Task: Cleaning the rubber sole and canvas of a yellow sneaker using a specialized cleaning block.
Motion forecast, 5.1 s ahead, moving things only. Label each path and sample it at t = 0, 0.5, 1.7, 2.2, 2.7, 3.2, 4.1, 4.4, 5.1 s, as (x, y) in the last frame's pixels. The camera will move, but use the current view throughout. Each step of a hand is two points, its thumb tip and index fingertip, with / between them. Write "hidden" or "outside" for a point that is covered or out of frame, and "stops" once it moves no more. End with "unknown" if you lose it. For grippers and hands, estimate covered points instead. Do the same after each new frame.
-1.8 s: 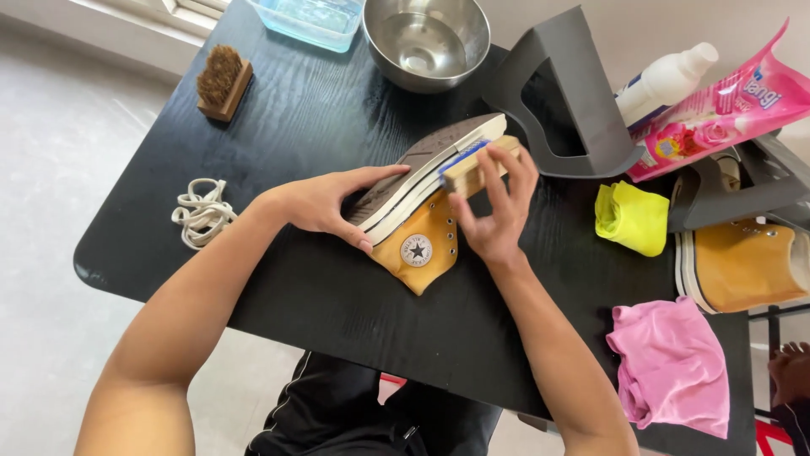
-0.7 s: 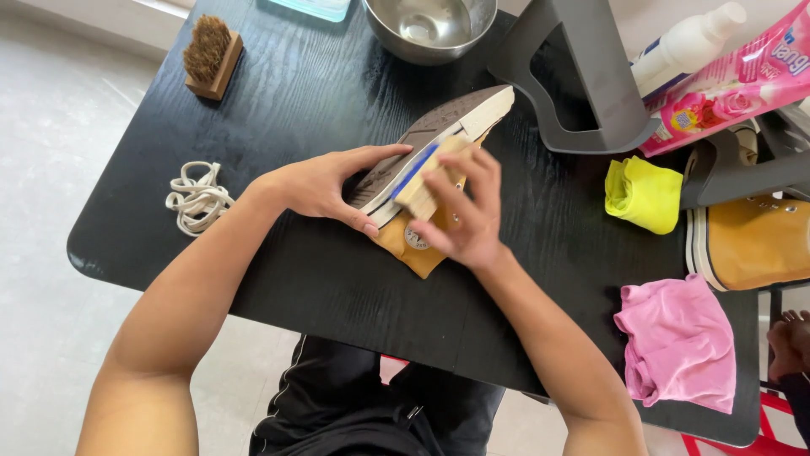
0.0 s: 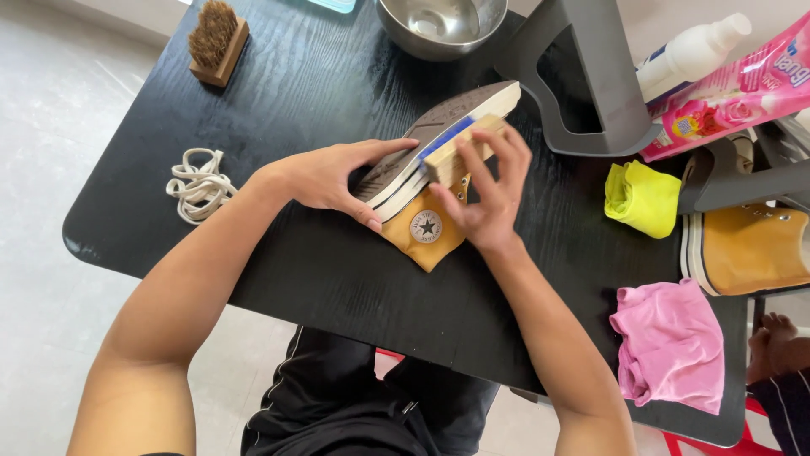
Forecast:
wooden brush with blue bristles: (463, 148) (455, 153) (500, 131) (488, 146) (478, 150) (533, 123) (534, 124) (534, 124) (449, 168)
left hand: (380, 235)/(413, 140) (377, 231)/(409, 142) (371, 237)/(410, 147) (373, 236)/(412, 146) (369, 238)/(410, 146) (367, 231)/(402, 147) (359, 238)/(399, 150) stops
right hand: (429, 184)/(459, 143) (423, 192)/(450, 149) (458, 152)/(495, 118) (448, 170)/(478, 135) (439, 181)/(469, 142) (529, 135)/(550, 102) (529, 133)/(550, 107) (518, 139)/(544, 107) (410, 206)/(437, 171)

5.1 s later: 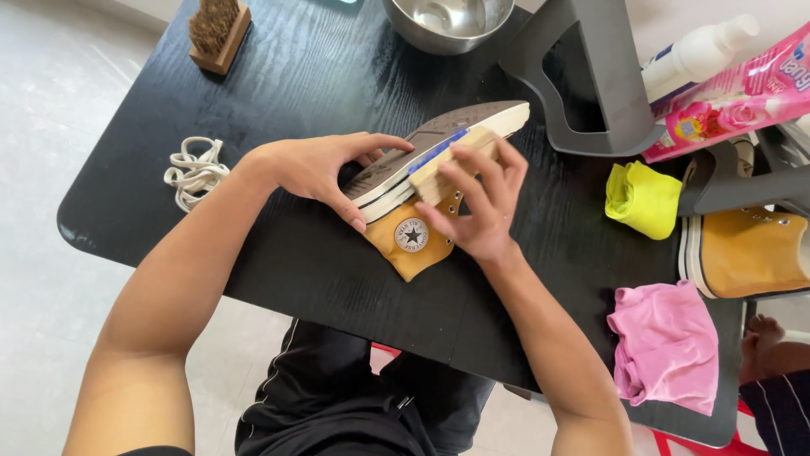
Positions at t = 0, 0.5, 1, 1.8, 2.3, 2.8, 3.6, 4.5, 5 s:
wooden brush with blue bristles: (454, 163) (454, 163) (464, 157) (497, 147) (482, 156) (467, 165) (463, 164) (465, 161) (484, 151)
right hand: (413, 201)/(442, 166) (415, 199)/(438, 166) (431, 198)/(446, 161) (455, 173)/(486, 141) (438, 185)/(463, 153) (427, 193)/(452, 163) (424, 195)/(445, 164) (426, 190)/(440, 161) (443, 177)/(459, 149)

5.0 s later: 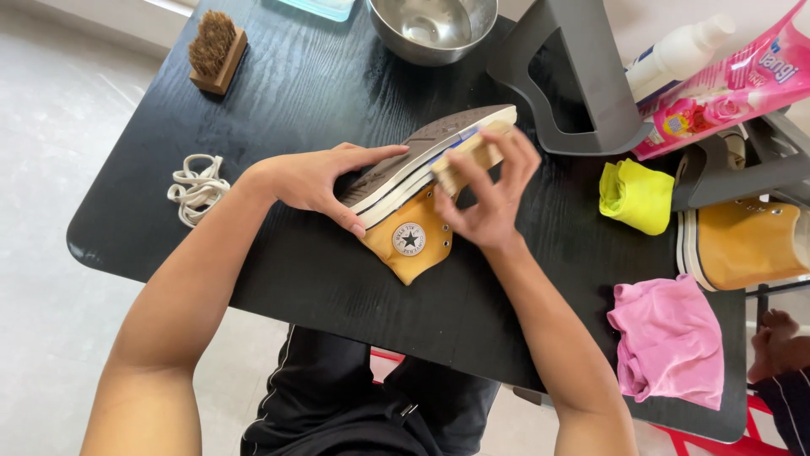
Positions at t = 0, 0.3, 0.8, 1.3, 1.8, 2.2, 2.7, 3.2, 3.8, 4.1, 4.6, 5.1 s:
wooden brush with blue bristles: (473, 155) (460, 164) (479, 149) (498, 144) (490, 145) (485, 148) (473, 154) (474, 149) (489, 141) (498, 137) (498, 137) (465, 155)
right hand: (435, 182)/(449, 154) (425, 194)/(435, 165) (436, 176)/(455, 146) (459, 165)/(483, 134) (444, 171)/(466, 142) (440, 171)/(466, 141) (427, 179)/(449, 147) (433, 174)/(450, 142) (452, 167)/(472, 135) (464, 161)/(487, 124) (465, 162)/(493, 124) (426, 188)/(451, 151)

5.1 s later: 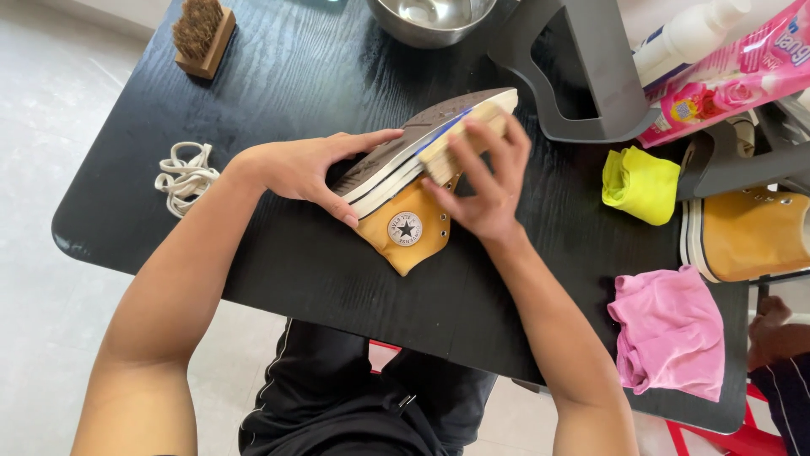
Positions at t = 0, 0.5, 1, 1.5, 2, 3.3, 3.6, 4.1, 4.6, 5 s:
wooden brush with blue bristles: (464, 143) (473, 137) (432, 156) (478, 135) (487, 134) (495, 129) (474, 141) (481, 135) (458, 150) (467, 149)
right hand: (424, 178)/(450, 139) (430, 167)/(463, 131) (396, 200)/(422, 158) (435, 163)/(464, 131) (444, 160)/(477, 122) (447, 157)/(478, 120) (428, 172)/(456, 132) (436, 161)/(465, 124) (414, 182)/(440, 142) (422, 176)/(445, 143)

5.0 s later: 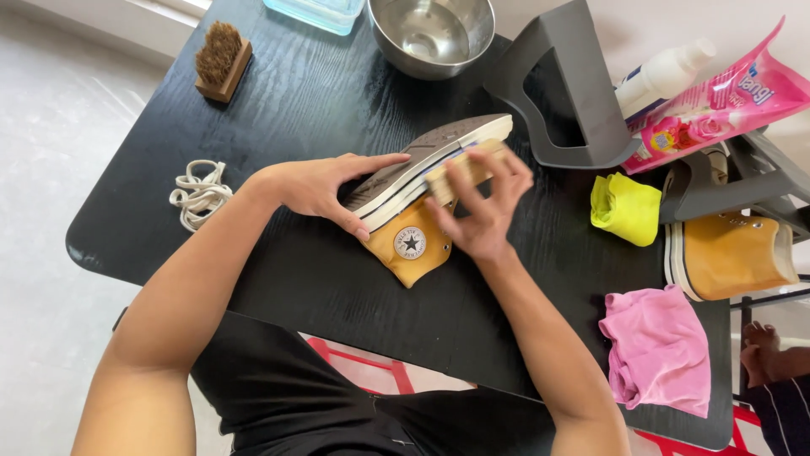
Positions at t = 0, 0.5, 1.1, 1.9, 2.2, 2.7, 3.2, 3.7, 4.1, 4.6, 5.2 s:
wooden brush with blue bristles: (467, 171) (428, 185) (470, 163) (434, 183) (445, 180) (432, 184) (431, 189) (438, 179) (424, 189) (417, 196) (438, 182)
left hand: (362, 244)/(395, 156) (369, 245)/(400, 151) (373, 242)/(404, 146) (373, 245)/(404, 152) (372, 244)/(403, 152) (372, 246)/(402, 150) (372, 246)/(401, 151) (376, 247)/(404, 148) (371, 245)/(402, 148) (371, 248)/(405, 148) (369, 221)/(399, 144)
right hand: (424, 195)/(447, 165) (394, 222)/(404, 190) (432, 191)/(449, 160) (402, 227)/(415, 186) (409, 219)/(425, 179) (400, 221)/(414, 180) (399, 228)/(412, 186) (403, 213)/(419, 178) (393, 223)/(407, 186) (386, 232)/(400, 195) (406, 215)/(424, 176)

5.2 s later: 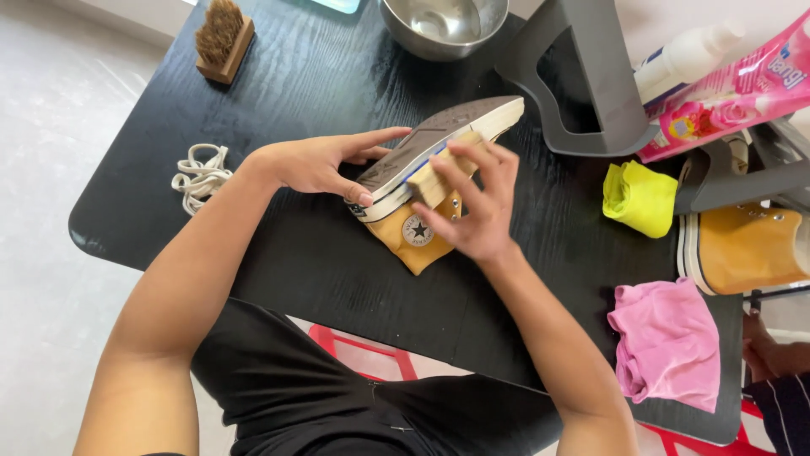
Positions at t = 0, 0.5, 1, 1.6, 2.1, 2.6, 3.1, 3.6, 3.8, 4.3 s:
wooden brush with blue bristles: (447, 168) (442, 175) (432, 175) (411, 189) (447, 162) (448, 159) (462, 150) (483, 138) (447, 157) (480, 141)
right hand: (412, 202)/(432, 161) (401, 203)/(423, 170) (410, 221)/(424, 168) (388, 239)/(406, 183) (413, 198)/(435, 154) (416, 192)/(433, 150) (429, 181)/(449, 140) (446, 162)/(474, 125) (422, 197)/(440, 150) (446, 164)/(464, 132)

